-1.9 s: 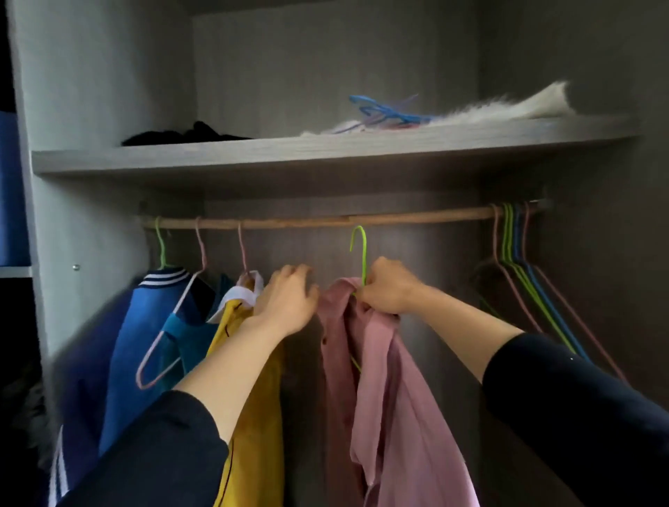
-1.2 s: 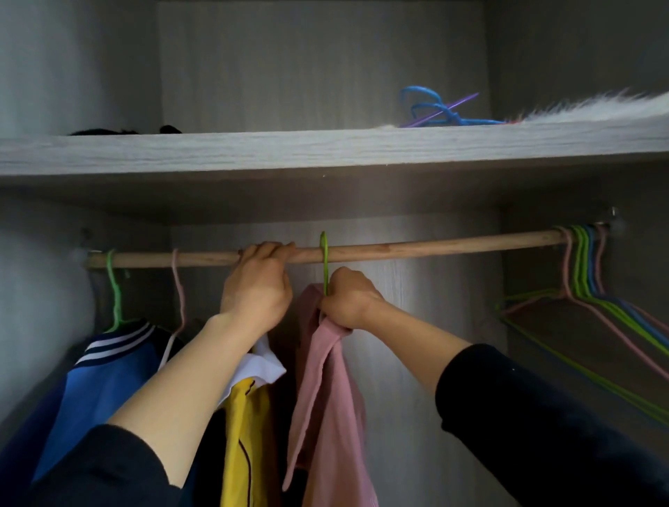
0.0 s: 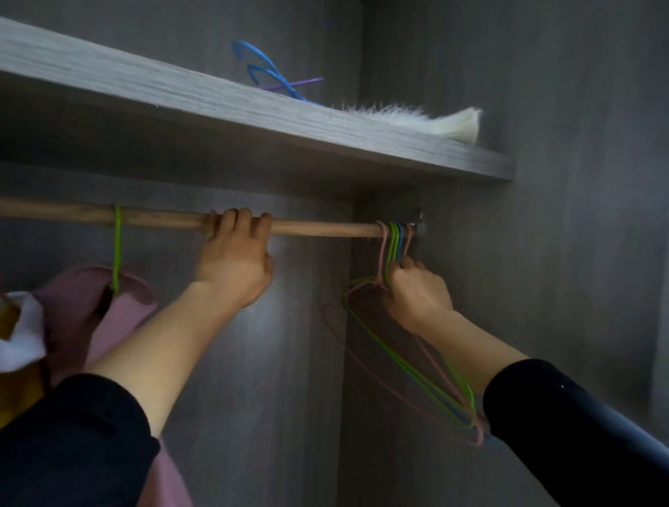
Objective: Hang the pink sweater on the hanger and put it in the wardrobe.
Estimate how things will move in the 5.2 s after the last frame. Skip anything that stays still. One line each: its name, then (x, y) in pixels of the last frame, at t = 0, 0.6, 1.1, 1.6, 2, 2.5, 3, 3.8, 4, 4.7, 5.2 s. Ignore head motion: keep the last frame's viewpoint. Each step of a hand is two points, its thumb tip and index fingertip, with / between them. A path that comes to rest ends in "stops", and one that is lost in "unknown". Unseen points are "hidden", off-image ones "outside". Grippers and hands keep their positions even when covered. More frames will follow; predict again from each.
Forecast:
pink hanger: (382, 284) (356, 274) (357, 301) outside hidden hidden hidden hidden hidden hidden hidden
left hand: (266, 261)/(259, 230) (260, 260)/(258, 224) (270, 273)/(265, 215) (497, 436)/(486, 353) outside unknown
right hand: (386, 289)/(393, 271) (353, 273)/(362, 276) (348, 301)/(361, 318) outside unknown

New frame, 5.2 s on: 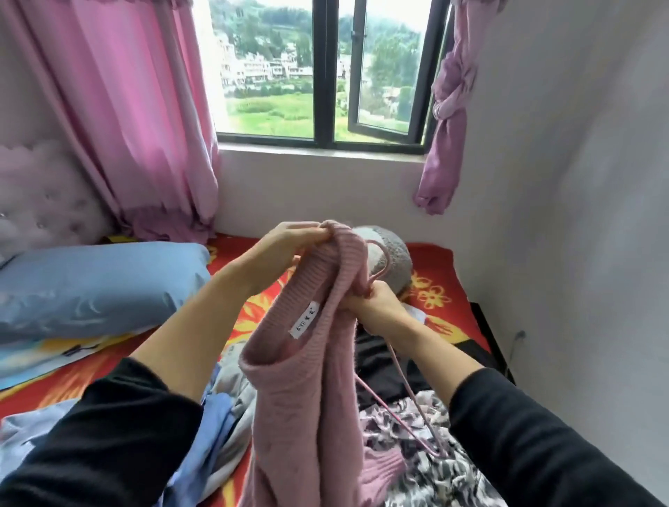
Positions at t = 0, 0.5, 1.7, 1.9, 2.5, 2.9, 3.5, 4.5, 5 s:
pink hanger: (368, 287) (378, 289) (459, 270) (419, 336) (378, 358) (372, 347) (380, 345) (334, 258) (321, 189)
pink knit sweater: (308, 387) (336, 381) (310, 432) (307, 428) (303, 417) (301, 406) (309, 406) (327, 383) (328, 352)
left hand: (331, 233)/(342, 245) (278, 344)/(284, 355) (318, 310)/(320, 329) (290, 307)/(295, 313) (238, 262)/(270, 302) (220, 239)/(266, 281) (237, 276)/(241, 290) (273, 264)/(272, 263) (178, 289)/(173, 303)
right hand: (339, 308)/(340, 307) (346, 288)/(342, 290) (440, 236)/(432, 270) (397, 312)/(390, 346) (365, 348)/(359, 373) (357, 330)/(353, 340) (380, 343)/(371, 354) (328, 262)/(327, 273) (287, 190)/(299, 203)

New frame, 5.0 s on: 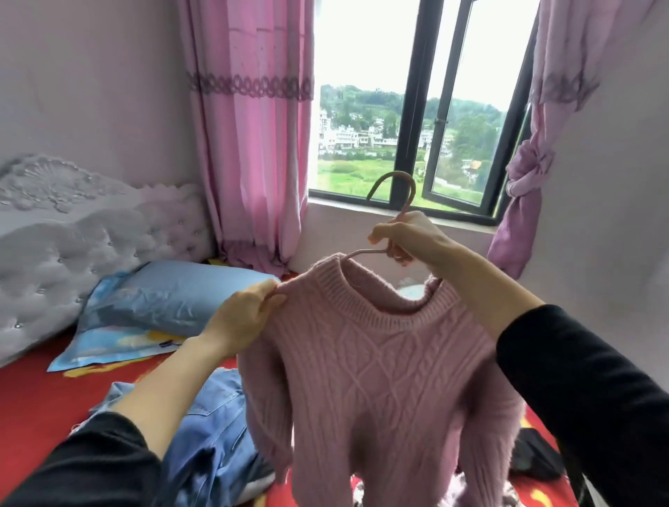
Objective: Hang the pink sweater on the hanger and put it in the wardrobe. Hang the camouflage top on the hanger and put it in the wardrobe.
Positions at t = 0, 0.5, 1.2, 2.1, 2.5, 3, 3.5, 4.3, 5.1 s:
pink hanger: (393, 240) (250, 216) hidden hidden hidden hidden hidden hidden hidden
pink knit sweater: (376, 382) (243, 401) outside hidden hidden hidden hidden hidden hidden
left hand: (286, 292)/(280, 301) outside/(19, 329) unknown
right hand: (370, 238)/(375, 248) (215, 239)/(230, 237) unknown

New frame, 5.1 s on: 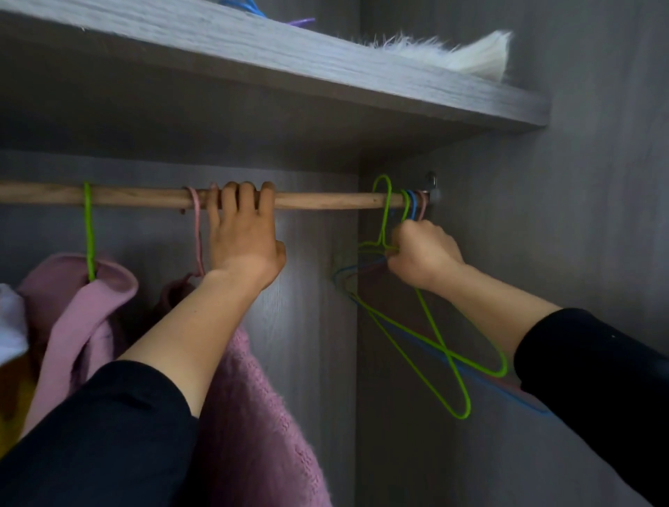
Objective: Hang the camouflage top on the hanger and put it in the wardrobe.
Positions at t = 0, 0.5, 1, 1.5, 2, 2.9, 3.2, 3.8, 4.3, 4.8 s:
green hanger: (383, 245) (384, 272) outside hidden hidden hidden hidden hidden hidden hidden
left hand: (276, 240)/(266, 183) (293, 250)/(271, 186) (564, 377)/(553, 326) unknown
right hand: (390, 251)/(398, 243) (380, 278)/(390, 292) outside unknown

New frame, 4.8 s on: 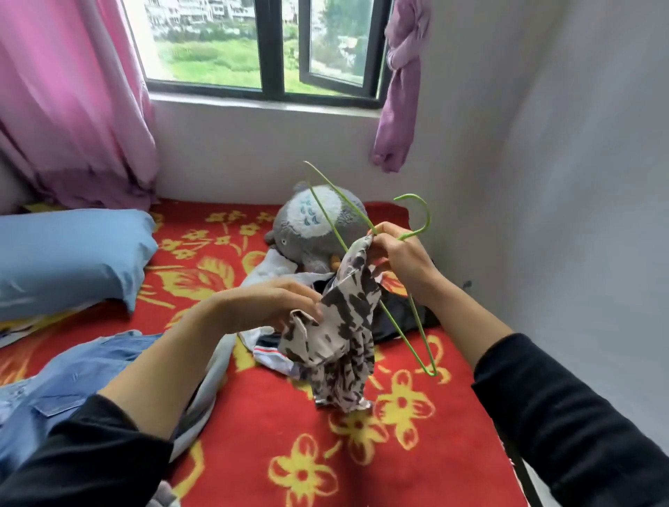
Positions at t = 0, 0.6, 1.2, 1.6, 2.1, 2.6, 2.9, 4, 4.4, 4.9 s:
green hanger: (385, 238) (382, 238) (396, 261) (408, 252) (422, 252) (459, 269) (432, 286) (355, 290) (354, 274) (302, 242)
camouflage top: (340, 329) (352, 356) (358, 374) (357, 354) (350, 338) (305, 348) (301, 341) (312, 367) (318, 363) (315, 333)
left hand: (325, 319)/(321, 326) (364, 320)/(355, 324) (353, 313)/(345, 313) (335, 280)/(352, 279) (361, 278)/(350, 276) (300, 226)/(295, 243) (302, 210)/(293, 235) (312, 275)/(312, 281) (316, 258)/(330, 269) (261, 241)/(268, 245)
right hand: (376, 242)/(370, 249) (371, 240)/(383, 251) (389, 292)/(383, 283) (398, 279)/(395, 272) (398, 263)/(408, 267) (426, 253)/(424, 287) (399, 274)/(418, 305) (376, 308)/(354, 302) (347, 310)/(359, 318) (426, 314)/(429, 322)

